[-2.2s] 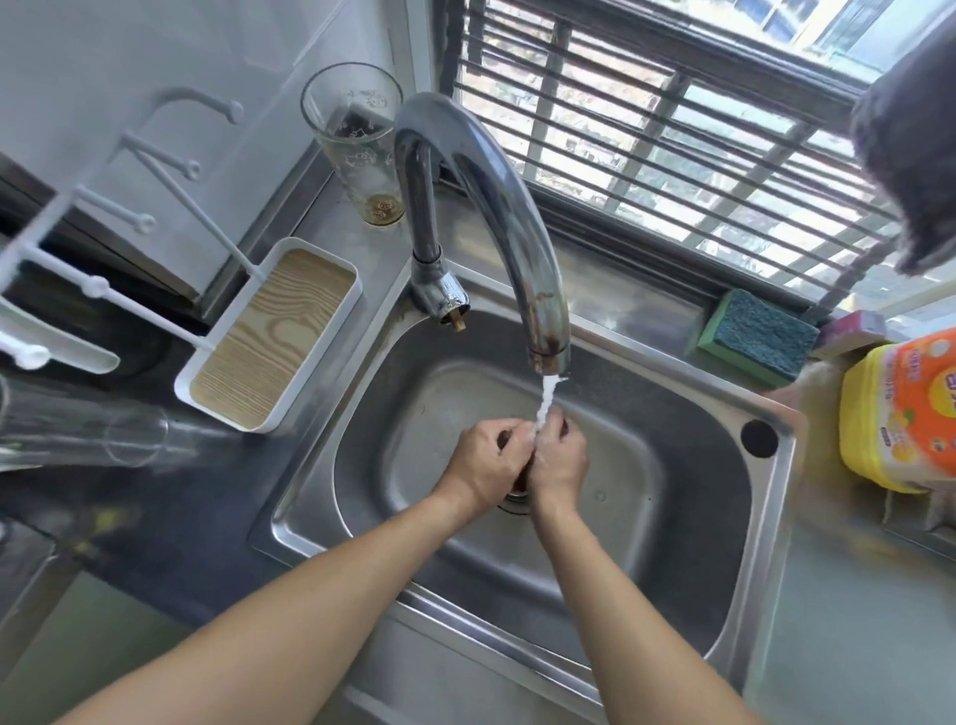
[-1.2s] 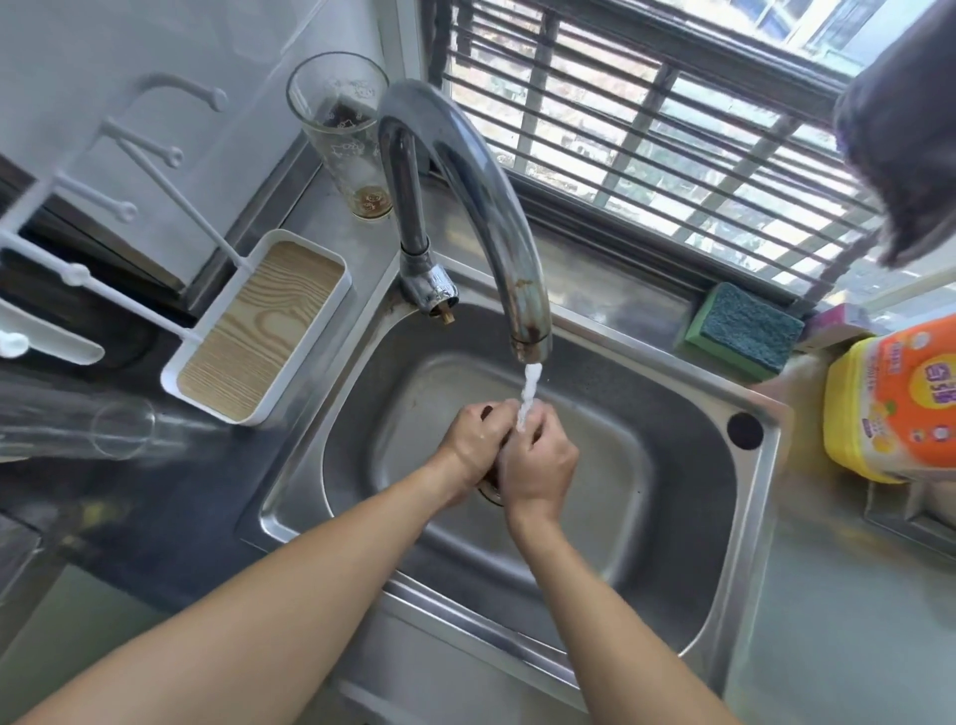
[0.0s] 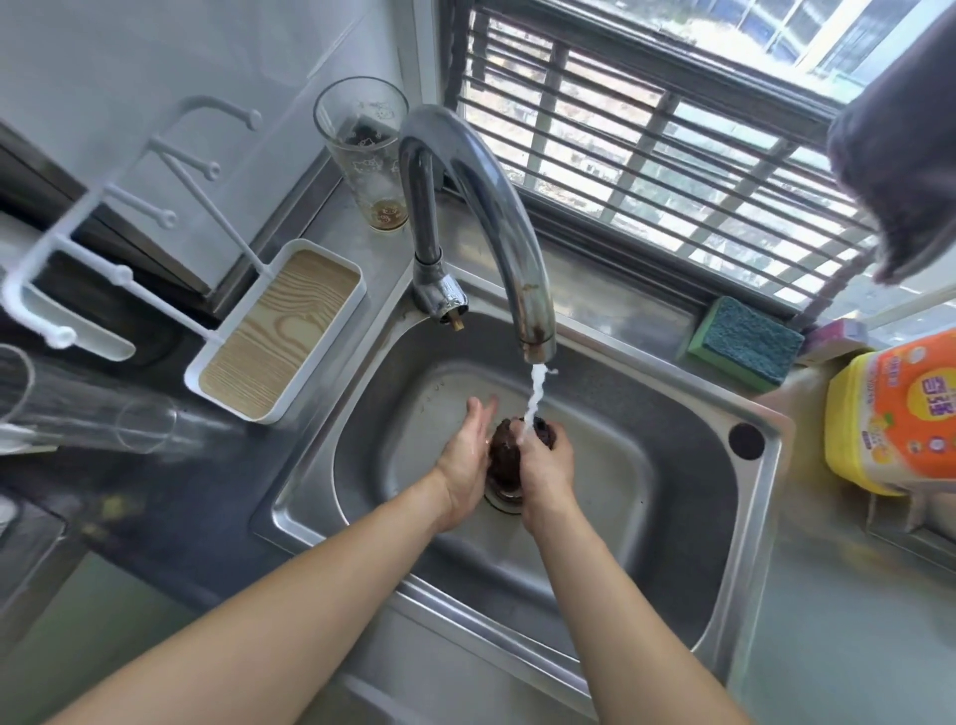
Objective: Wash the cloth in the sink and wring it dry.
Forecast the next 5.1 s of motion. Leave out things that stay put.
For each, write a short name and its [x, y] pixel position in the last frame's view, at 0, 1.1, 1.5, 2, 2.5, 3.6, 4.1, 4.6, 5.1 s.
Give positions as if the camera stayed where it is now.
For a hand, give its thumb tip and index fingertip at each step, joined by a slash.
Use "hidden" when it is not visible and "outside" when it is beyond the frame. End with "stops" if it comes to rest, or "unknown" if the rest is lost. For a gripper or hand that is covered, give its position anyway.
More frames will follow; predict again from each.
dark brown cloth: [511, 453] [511, 459] [504, 453] [500, 454] [501, 458] [505, 436] [494, 451] [490, 476] [504, 508]
left hand: [473, 402]/[530, 409] [487, 415]/[509, 395] [452, 293]/[488, 320] [449, 283]/[478, 323] [504, 405]/[533, 446] [507, 447]/[515, 441] [517, 481]/[529, 447] [474, 482]/[473, 471] [498, 478]/[510, 470]
right hand: [510, 421]/[517, 425] [504, 416]/[509, 413] [537, 405]/[501, 417] [522, 410]/[496, 419] [517, 427]/[515, 402] [545, 462]/[534, 409] [511, 463]/[497, 425] [531, 486]/[507, 467] [478, 520]/[455, 528]

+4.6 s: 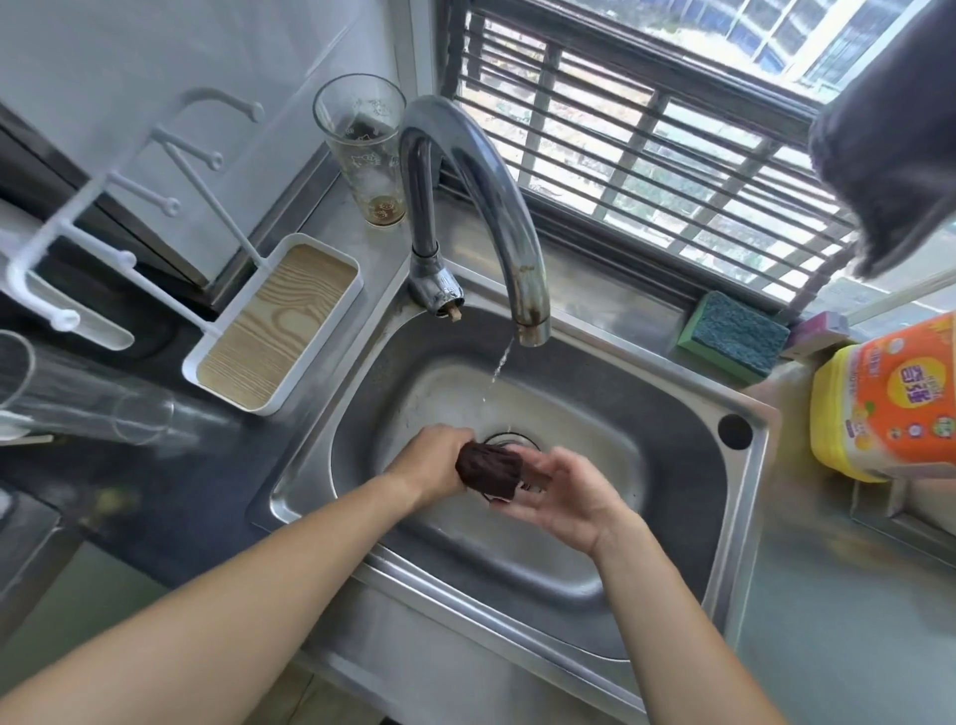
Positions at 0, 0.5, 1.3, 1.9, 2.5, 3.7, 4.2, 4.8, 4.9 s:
dark brown cloth: [485, 468] [500, 498] [499, 493] [499, 495] [512, 489] [495, 484] [509, 472] [505, 442] [512, 443]
left hand: [470, 474]/[469, 463] [494, 469]/[505, 461] [491, 511]/[484, 517] [491, 520]/[482, 518] [499, 448]/[507, 448] [481, 494]/[473, 496] [504, 499]/[502, 490] [516, 441]/[508, 432] [510, 444]/[492, 424]
right hand: [526, 477]/[502, 459] [474, 509]/[452, 519] [503, 490]/[500, 477] [504, 503]/[511, 486] [524, 478]/[469, 484] [498, 487]/[505, 475] [515, 477]/[523, 456] [529, 432]/[511, 439] [543, 423]/[518, 434]

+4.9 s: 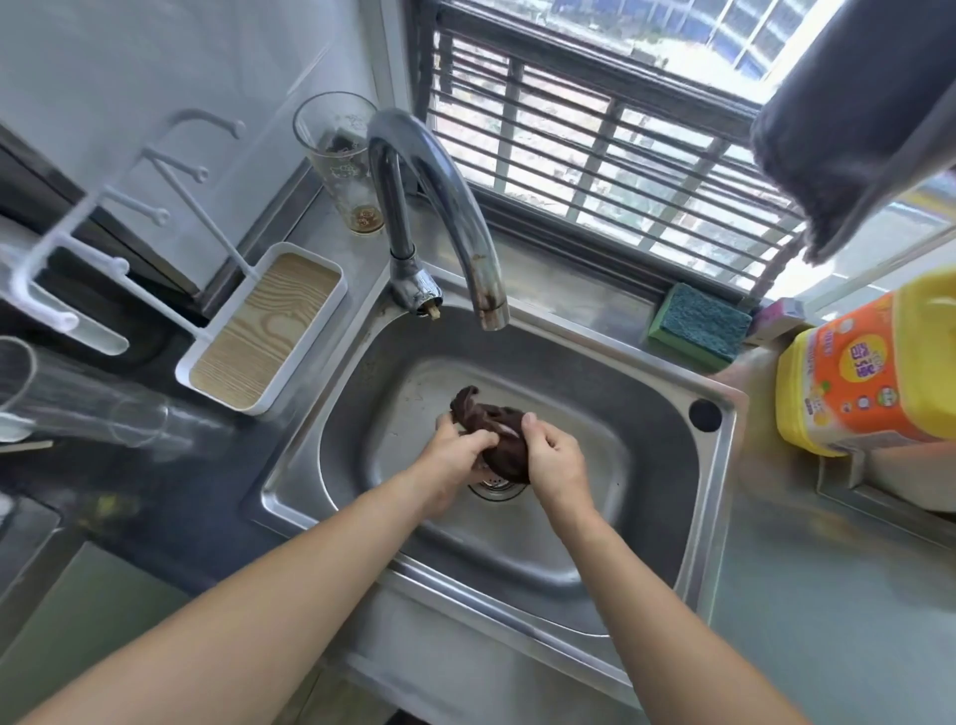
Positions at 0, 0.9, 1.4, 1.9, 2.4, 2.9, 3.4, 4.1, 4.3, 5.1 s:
dark brown cloth: [494, 435] [517, 417] [497, 417] [500, 437] [497, 430] [518, 432] [503, 442] [520, 432] [514, 416] [521, 483]
left hand: [492, 436]/[475, 419] [478, 396]/[495, 396] [444, 372]/[454, 381] [433, 388]/[444, 387] [397, 374]/[408, 366] [432, 380]/[409, 407] [515, 407]/[508, 409] [503, 438]/[491, 419] [504, 428]/[494, 416] [487, 434]/[490, 466]
right hand: [522, 414]/[499, 426] [569, 378]/[536, 382] [536, 438]/[523, 399] [572, 409]/[598, 418] [594, 461]/[578, 427] [633, 417]/[638, 433] [557, 454]/[528, 440] [581, 459]/[565, 426] [590, 446]/[582, 412] [554, 453]/[555, 473]

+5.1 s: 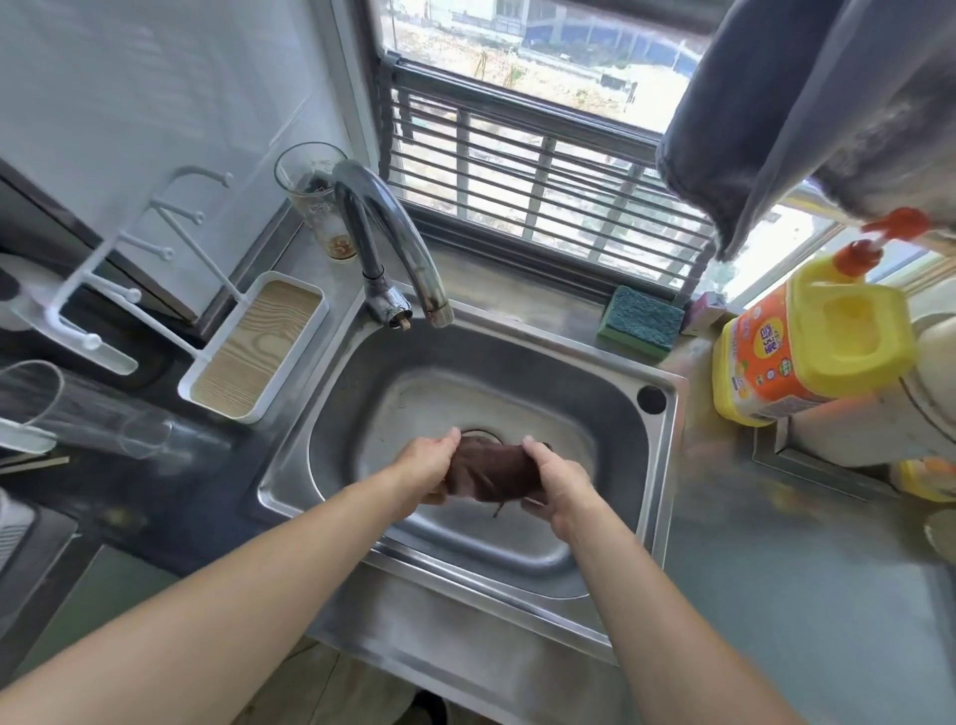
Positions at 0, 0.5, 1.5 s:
dark brown cloth: [493, 471] [619, 455] [748, 491]
left hand: [459, 428]/[464, 457] [580, 431]/[584, 449] [719, 528]/[739, 466]
right hand: [520, 441]/[524, 461] [671, 427]/[667, 452] [745, 536]/[745, 491]

